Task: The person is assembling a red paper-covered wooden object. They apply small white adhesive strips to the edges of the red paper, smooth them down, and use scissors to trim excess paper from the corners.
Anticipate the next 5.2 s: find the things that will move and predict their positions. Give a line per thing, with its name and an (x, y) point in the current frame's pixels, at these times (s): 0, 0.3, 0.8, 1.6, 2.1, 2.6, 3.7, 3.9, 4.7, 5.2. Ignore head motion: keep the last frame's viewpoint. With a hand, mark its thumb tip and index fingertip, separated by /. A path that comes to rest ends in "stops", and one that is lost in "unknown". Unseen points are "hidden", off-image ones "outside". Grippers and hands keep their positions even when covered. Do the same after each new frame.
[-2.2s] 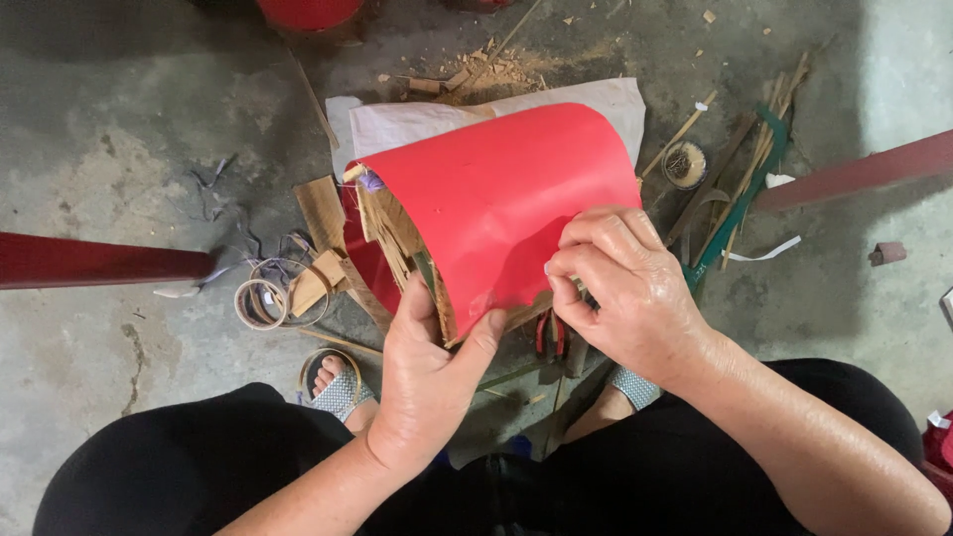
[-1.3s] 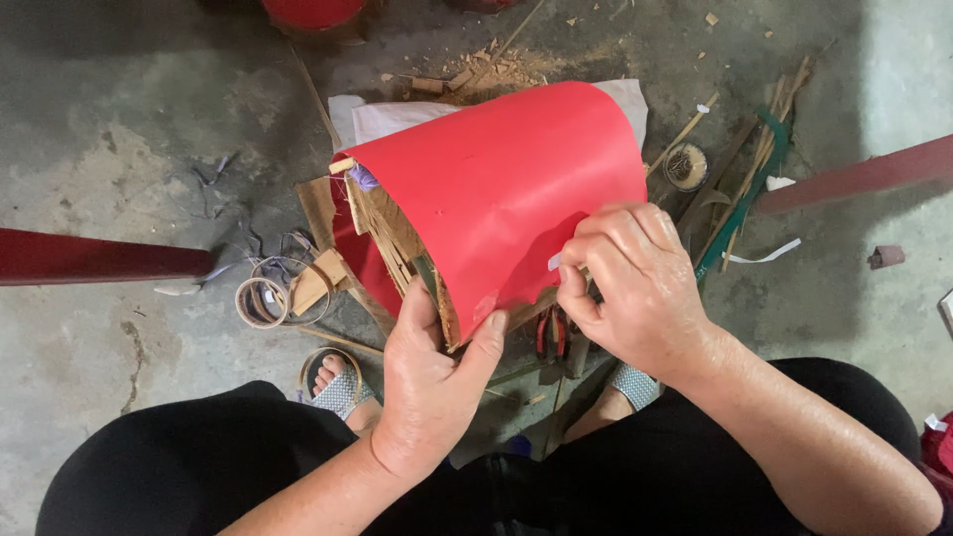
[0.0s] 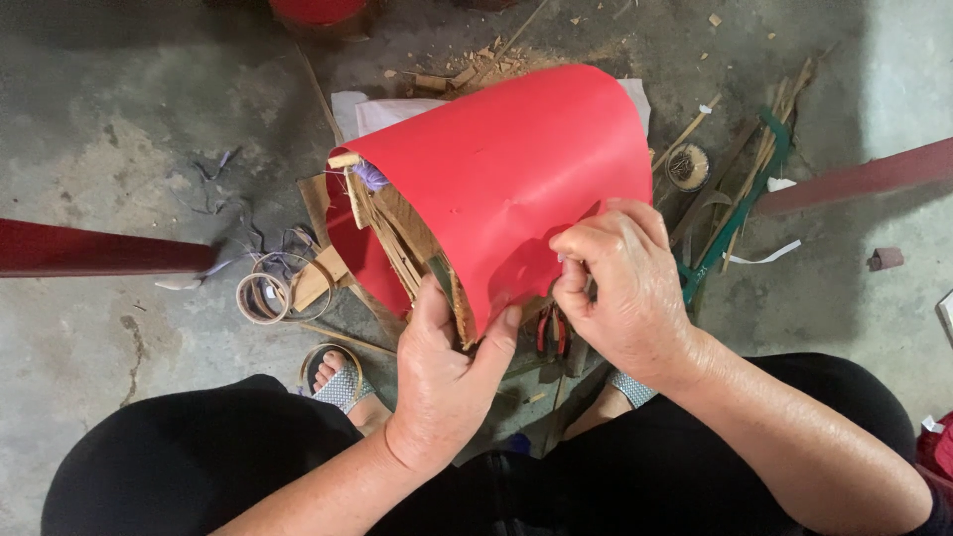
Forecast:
red paper-covered wooden frame: (488, 195) (483, 191) (477, 185) (481, 183) (472, 181) (481, 184) (534, 210) (539, 214) (516, 228) (529, 238)
left hand: (511, 314)/(483, 283) (503, 309)/(475, 270) (516, 326)/(483, 295) (507, 322)/(471, 283) (520, 335)/(486, 297) (516, 324)/(475, 277) (499, 312)/(474, 254) (502, 314)/(479, 261) (487, 335)/(459, 290) (486, 338)/(468, 304)
right hand: (591, 258)/(563, 247) (576, 252)/(555, 243) (599, 256)/(554, 238) (587, 249)/(575, 220) (591, 241)/(571, 212) (593, 251)/(579, 201) (617, 278)/(598, 261) (617, 285)/(614, 257) (590, 285)/(585, 265) (623, 278)/(593, 289)

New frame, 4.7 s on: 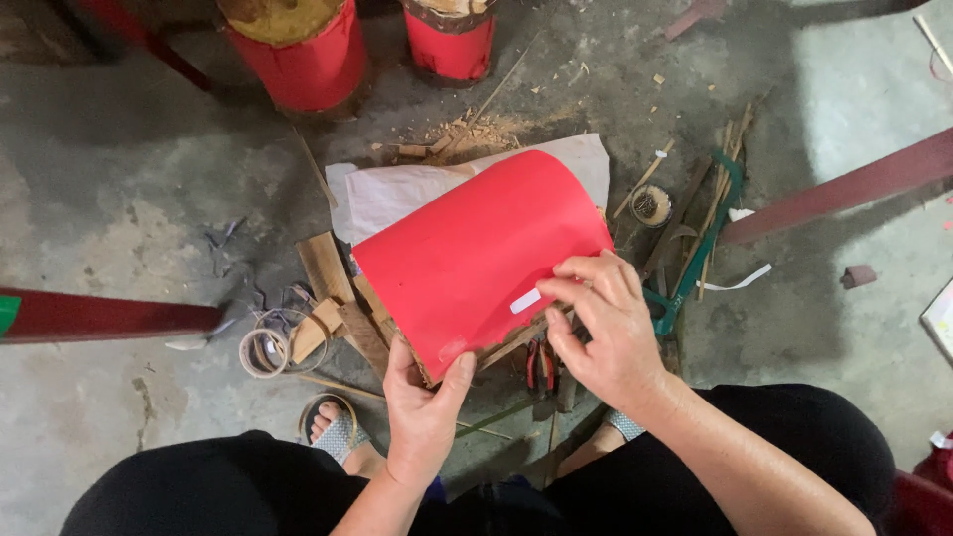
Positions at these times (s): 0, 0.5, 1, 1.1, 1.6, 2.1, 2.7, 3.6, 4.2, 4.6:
red paper-covered wooden frame: (484, 261) (496, 268) (519, 279) (522, 280) (523, 286) stops
left hand: (465, 352)/(441, 317) (466, 357)/(449, 329) (484, 352)/(471, 321) (486, 351)/(474, 318) (493, 353)/(473, 314) (494, 355)/(477, 320) stops
right hand: (551, 304)/(544, 287) (576, 295)/(550, 306) (566, 309)/(567, 307) (565, 308)/(572, 313) (565, 318)/(570, 311) (567, 324)/(566, 313) (563, 327)/(566, 320) (569, 331)/(564, 320) (567, 327)/(566, 324) (574, 319)/(566, 319)

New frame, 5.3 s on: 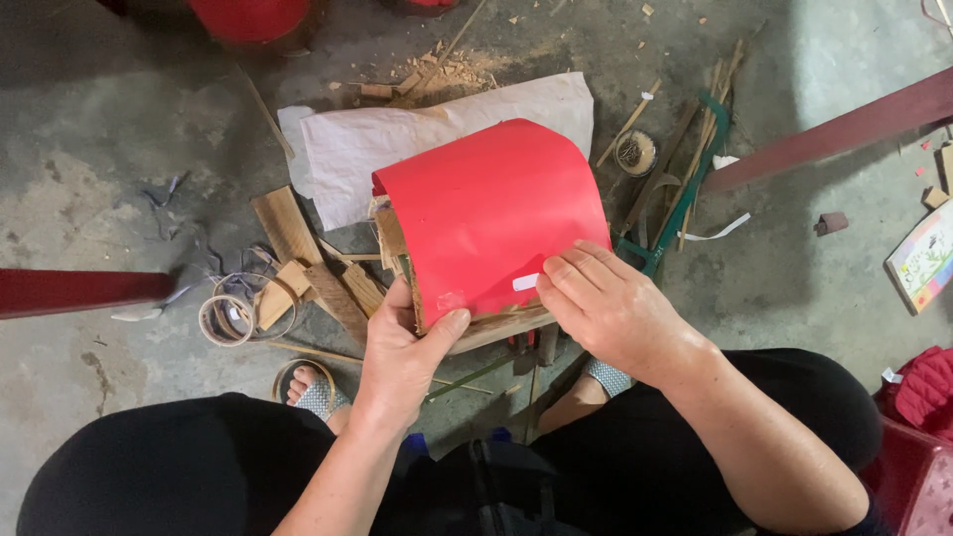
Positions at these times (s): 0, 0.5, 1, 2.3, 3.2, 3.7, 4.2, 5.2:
left hand: (475, 304)/(453, 275) (479, 317)/(461, 281) (473, 321)/(457, 278) (471, 323)/(458, 281) (474, 316)/(455, 280) (463, 314)/(439, 273) (469, 318)/(447, 277) (480, 327)/(463, 293)
right hand: (543, 291)/(544, 281) (540, 287)/(542, 278) (541, 298)/(549, 291) (547, 294)/(554, 285) (561, 290)/(548, 275) (610, 317)/(586, 339) (659, 301)/(610, 324) (551, 285)/(537, 282)

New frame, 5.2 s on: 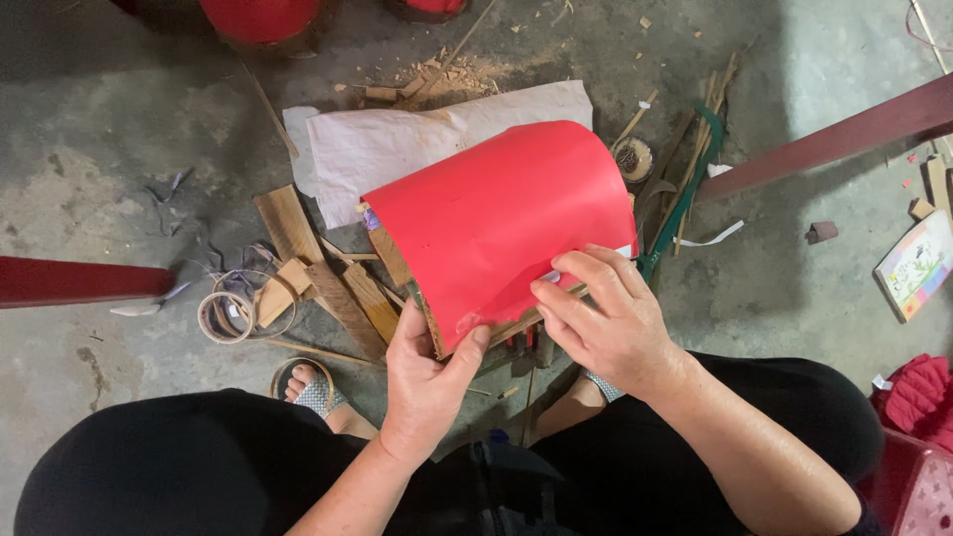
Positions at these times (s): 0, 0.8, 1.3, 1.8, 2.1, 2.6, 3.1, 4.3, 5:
red paper-covered wooden frame: (499, 234) (489, 237) (484, 241) (486, 243) (487, 243) (485, 244) (481, 241) (484, 241) (474, 228)

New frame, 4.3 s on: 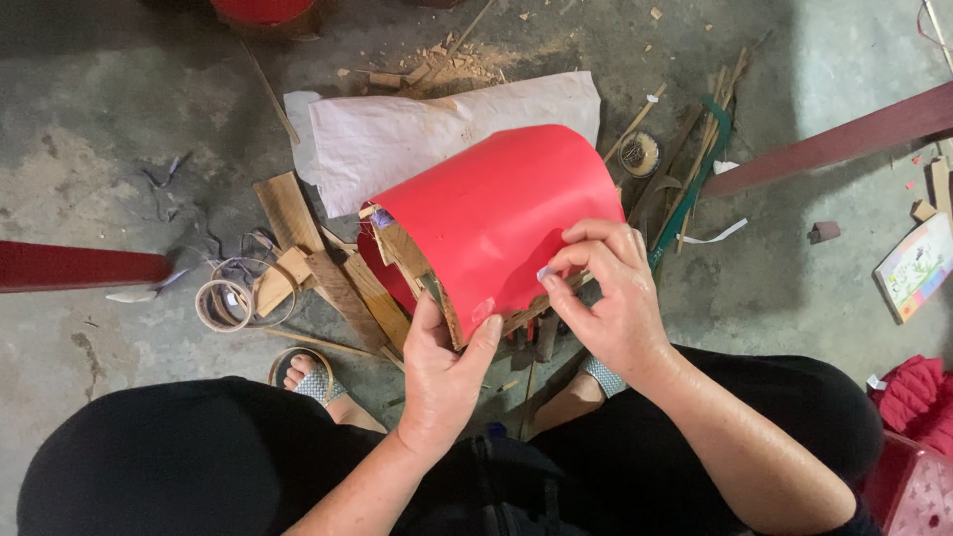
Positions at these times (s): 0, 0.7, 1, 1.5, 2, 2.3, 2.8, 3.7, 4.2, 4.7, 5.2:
red paper-covered wooden frame: (491, 231) (482, 217) (478, 217) (477, 218) (475, 218) (473, 220) (471, 217) (469, 220) (468, 208) (455, 189) (456, 180)
left hand: (495, 318)/(475, 289) (504, 325)/(478, 290) (501, 327)/(477, 296) (498, 325)/(471, 290) (502, 330)/(477, 297) (501, 327)/(476, 301) (497, 321)/(470, 288) (497, 322)/(474, 294) (498, 317)/(468, 284) (513, 316)/(488, 294) (518, 325)/(507, 311)
right hand: (548, 276)/(554, 276) (549, 270)/(558, 273) (549, 270)/(556, 277) (545, 269)/(558, 269) (550, 271)/(562, 271) (546, 270)/(555, 274) (542, 264)/(550, 257) (543, 267)/(546, 270) (544, 259)/(545, 253) (542, 253)/(542, 251) (550, 257)/(552, 257)

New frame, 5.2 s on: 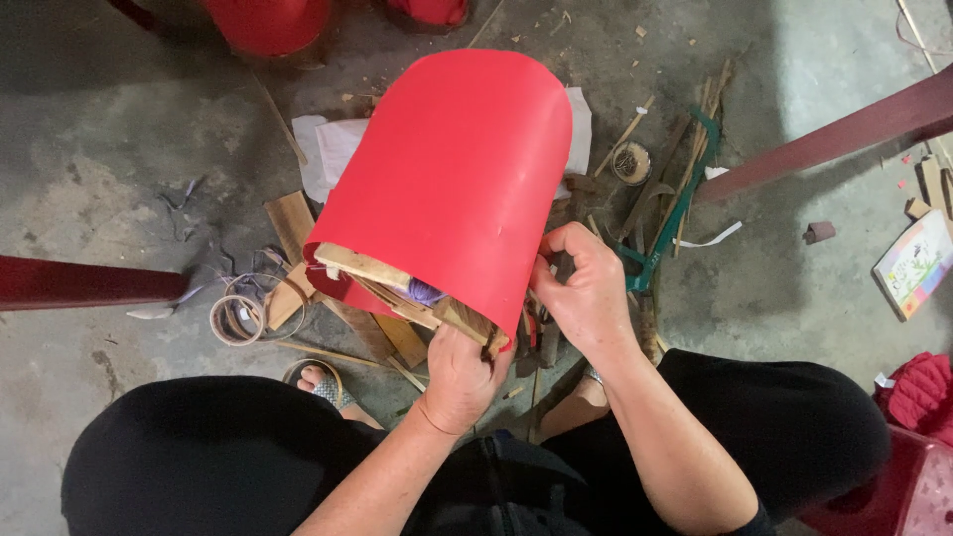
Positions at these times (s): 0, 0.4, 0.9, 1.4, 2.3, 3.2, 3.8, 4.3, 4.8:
red paper-covered wooden frame: (445, 194) (462, 206) (455, 204) (449, 191) (462, 195) (460, 193) (424, 210) (404, 205) (396, 219)
left hand: (508, 329)/(497, 316) (491, 318)/(468, 296) (502, 318)/(477, 302) (504, 327)/(487, 305) (499, 321)/(470, 303) (482, 315)/(448, 277) (401, 277)/(356, 246) (380, 260)/(339, 240) (378, 272)/(340, 254)
right hand: (535, 262)/(536, 261) (541, 259)/(541, 263) (529, 263)/(531, 263) (539, 266)/(539, 268) (536, 268)/(539, 268) (569, 243)/(566, 246) (611, 233)/(611, 228) (523, 322)/(524, 327) (592, 299)/(595, 291)

